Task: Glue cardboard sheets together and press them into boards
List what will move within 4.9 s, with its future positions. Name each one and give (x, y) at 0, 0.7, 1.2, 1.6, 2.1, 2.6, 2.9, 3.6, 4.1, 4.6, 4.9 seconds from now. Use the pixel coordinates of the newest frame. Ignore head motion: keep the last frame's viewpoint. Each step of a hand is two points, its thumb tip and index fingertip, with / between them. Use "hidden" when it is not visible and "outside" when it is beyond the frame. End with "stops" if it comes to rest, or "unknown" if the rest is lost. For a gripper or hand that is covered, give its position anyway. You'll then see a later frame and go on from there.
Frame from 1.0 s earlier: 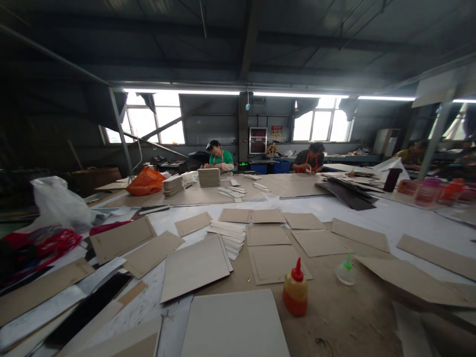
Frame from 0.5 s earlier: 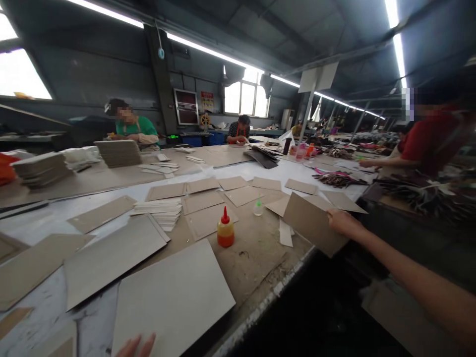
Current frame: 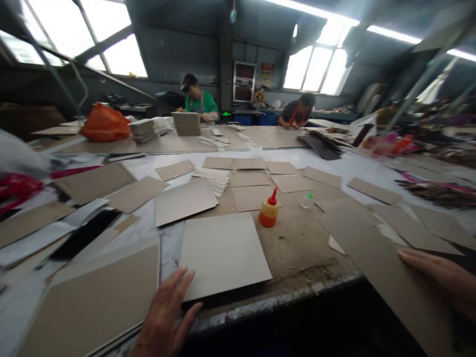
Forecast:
brown cardboard sheet: (331, 251) (233, 269) (220, 238) (225, 251) (228, 257) (222, 262) (222, 260) (229, 259) (229, 261) (220, 267) (219, 264)
left hand: (193, 307)/(193, 278) (164, 283)/(161, 299) (144, 262)/(150, 265) (174, 261)/(172, 272) (181, 262)/(177, 278) (184, 261)/(178, 279) (184, 262)/(177, 279) stops

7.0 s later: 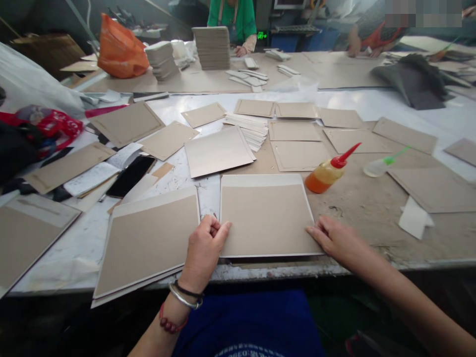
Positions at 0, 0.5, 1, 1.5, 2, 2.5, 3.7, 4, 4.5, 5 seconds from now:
left hand: (228, 223)/(220, 233) (229, 224)/(238, 213) (229, 227)/(244, 219) (247, 242)/(249, 218) (256, 248)/(261, 223) (257, 247)/(259, 221) (264, 265)/(258, 220) (242, 233)/(243, 206) (244, 255)/(249, 216) (227, 252)/(236, 216)

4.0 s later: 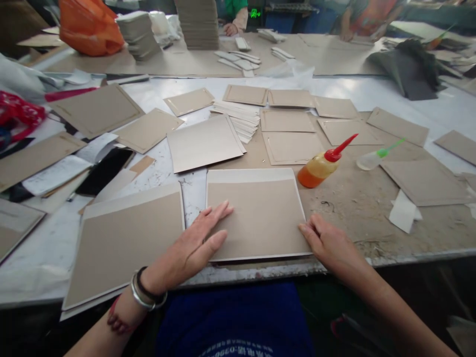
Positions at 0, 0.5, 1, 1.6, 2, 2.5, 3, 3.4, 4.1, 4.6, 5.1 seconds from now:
left hand: (227, 237)/(230, 206) (231, 260)/(237, 217) (212, 256)/(222, 217) (213, 254)/(221, 219) (212, 254)/(222, 220) (215, 253)/(224, 220) (214, 253)/(224, 224) (216, 254)/(224, 223) (216, 254)/(224, 224) (214, 252)/(224, 223) (213, 256)/(224, 223)
right hand: (302, 227)/(311, 236) (301, 229)/(312, 237) (301, 227)/(312, 237) (301, 227)/(312, 236) (302, 227)/(311, 236) (305, 226)/(309, 235) (303, 226)/(309, 234) (303, 226)/(308, 235) (317, 251)/(302, 241) (325, 254)/(304, 241) (246, 217)/(246, 184)

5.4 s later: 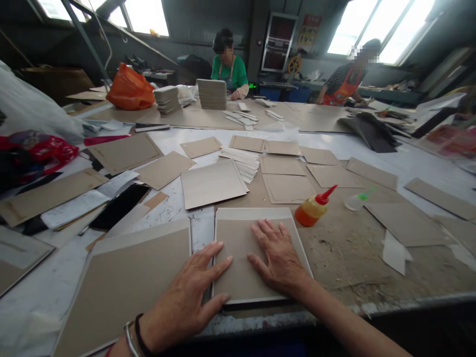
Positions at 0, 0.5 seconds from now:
left hand: (221, 291)/(232, 259) (218, 271)/(210, 246)
right hand: (253, 252)/(253, 227) (297, 250)/(298, 238)

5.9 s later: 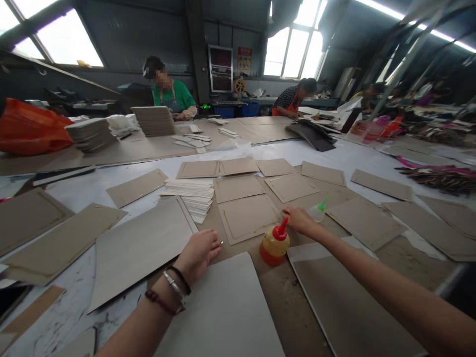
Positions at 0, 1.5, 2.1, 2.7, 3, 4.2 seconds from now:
brown cardboard sheet with glue lines: (249, 216) (247, 216) (247, 210) (243, 181) (238, 182) (248, 176)
left hand: (218, 234)/(218, 230) (222, 235)/(224, 233) (222, 229)/(223, 232) (216, 226)/(215, 223) (214, 225)/(213, 230) (220, 255)/(213, 273)
right hand: (278, 216)/(279, 214) (278, 210)/(277, 214) (276, 206)/(282, 208) (283, 176)/(282, 182) (286, 174)/(282, 181) (305, 180)/(294, 183)

